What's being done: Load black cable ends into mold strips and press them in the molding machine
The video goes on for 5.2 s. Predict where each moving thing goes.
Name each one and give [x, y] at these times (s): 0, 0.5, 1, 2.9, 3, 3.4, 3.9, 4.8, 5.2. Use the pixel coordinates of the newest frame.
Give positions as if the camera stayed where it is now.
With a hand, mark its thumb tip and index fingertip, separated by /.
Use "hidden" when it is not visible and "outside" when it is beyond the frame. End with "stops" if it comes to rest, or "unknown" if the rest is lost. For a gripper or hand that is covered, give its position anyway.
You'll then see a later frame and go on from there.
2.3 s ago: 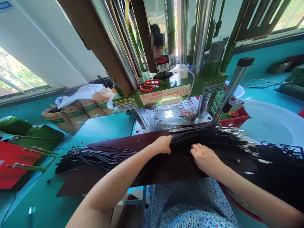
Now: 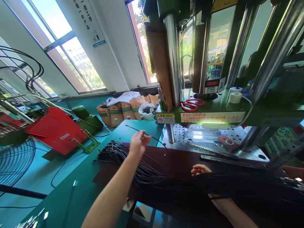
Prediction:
large bundle of black cables: [195, 186] [193, 180] [190, 174] [249, 192] [215, 181] [213, 185] [211, 179] [217, 178] [237, 194]
left hand: [142, 128]/[146, 131] [136, 118]/[137, 120] [186, 207]/[189, 170] unknown

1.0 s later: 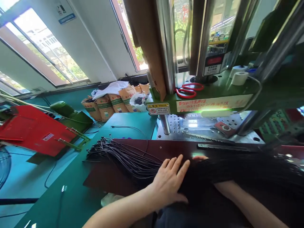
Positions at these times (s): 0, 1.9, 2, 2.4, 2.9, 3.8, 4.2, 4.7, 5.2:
large bundle of black cables: [192, 174] [275, 201] [219, 176] [220, 184] [218, 179] [222, 174] [254, 198] stops
small bunch of black cables with metal plugs: hidden hidden hidden hidden hidden hidden hidden [259, 175] [265, 171]
right hand: [201, 163]/[197, 169] [268, 174]/[250, 161] [260, 177]/[246, 164] [249, 178]/[234, 165] [260, 192]/[246, 180] [252, 210]/[251, 179] [261, 198]/[247, 183] [297, 174]/[288, 159] [298, 171]/[279, 163]

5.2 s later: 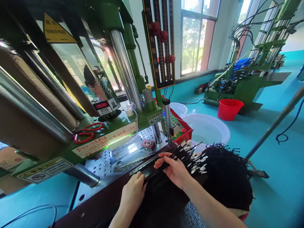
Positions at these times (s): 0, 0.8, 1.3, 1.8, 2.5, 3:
small bunch of black cables with metal plugs: [164, 163] [164, 164] [178, 154] [179, 155] [180, 151] [176, 150]
left hand: [143, 182]/[146, 183] [141, 192]/[145, 186] [169, 165]/[168, 165] [167, 159]/[165, 164] [174, 160]/[171, 159] [171, 159]/[170, 160]
right hand: [165, 156]/[161, 155] [169, 157]/[165, 154] [179, 156]/[176, 146] [183, 157]/[179, 148] [189, 143]/[188, 143] [191, 141]/[187, 141]

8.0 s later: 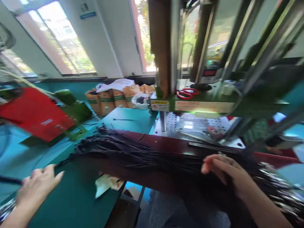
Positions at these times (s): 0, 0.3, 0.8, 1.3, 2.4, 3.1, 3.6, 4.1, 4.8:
small bunch of black cables with metal plugs: [226, 171] [220, 172] [246, 194] [196, 155] [227, 186] [223, 185] [218, 182] stops
slotted metal mold strip: [197, 137] [197, 137] [197, 137] [194, 138] [234, 169] [231, 170] [229, 169] [223, 166] [220, 165]
right hand: [215, 159]/[206, 162] [211, 161]/[201, 159] [232, 172]/[212, 163] [212, 142]/[207, 141] [247, 185]/[234, 174] [246, 188]/[233, 176] [244, 188]/[232, 176] [237, 188]/[227, 175] [236, 188]/[226, 175]

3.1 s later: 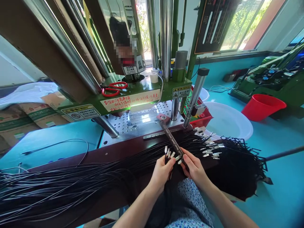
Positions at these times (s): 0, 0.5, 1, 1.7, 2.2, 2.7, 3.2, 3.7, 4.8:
small bunch of black cables with metal plugs: [170, 161] [167, 161] [167, 161] [167, 161] [162, 163] [164, 163] [159, 162] [162, 160] [164, 160]
slotted metal mold strip: [175, 145] [173, 145] [169, 145] [167, 146] [170, 145] [167, 149] [169, 146] [166, 148] [167, 148]
right hand: [183, 154]/[178, 148] [182, 155]/[177, 148] [179, 158]/[174, 150] [178, 158]/[173, 150] [180, 155]/[175, 149] [178, 158]/[171, 152] stops

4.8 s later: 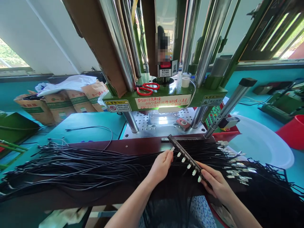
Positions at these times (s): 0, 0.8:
small bunch of black cables with metal plugs: [183, 168] [183, 155]
slotted metal mold strip: [186, 156] [188, 142]
left hand: [172, 150]/[170, 161] [175, 145]/[177, 147]
right hand: [201, 169]/[192, 161] [204, 151]/[191, 141]

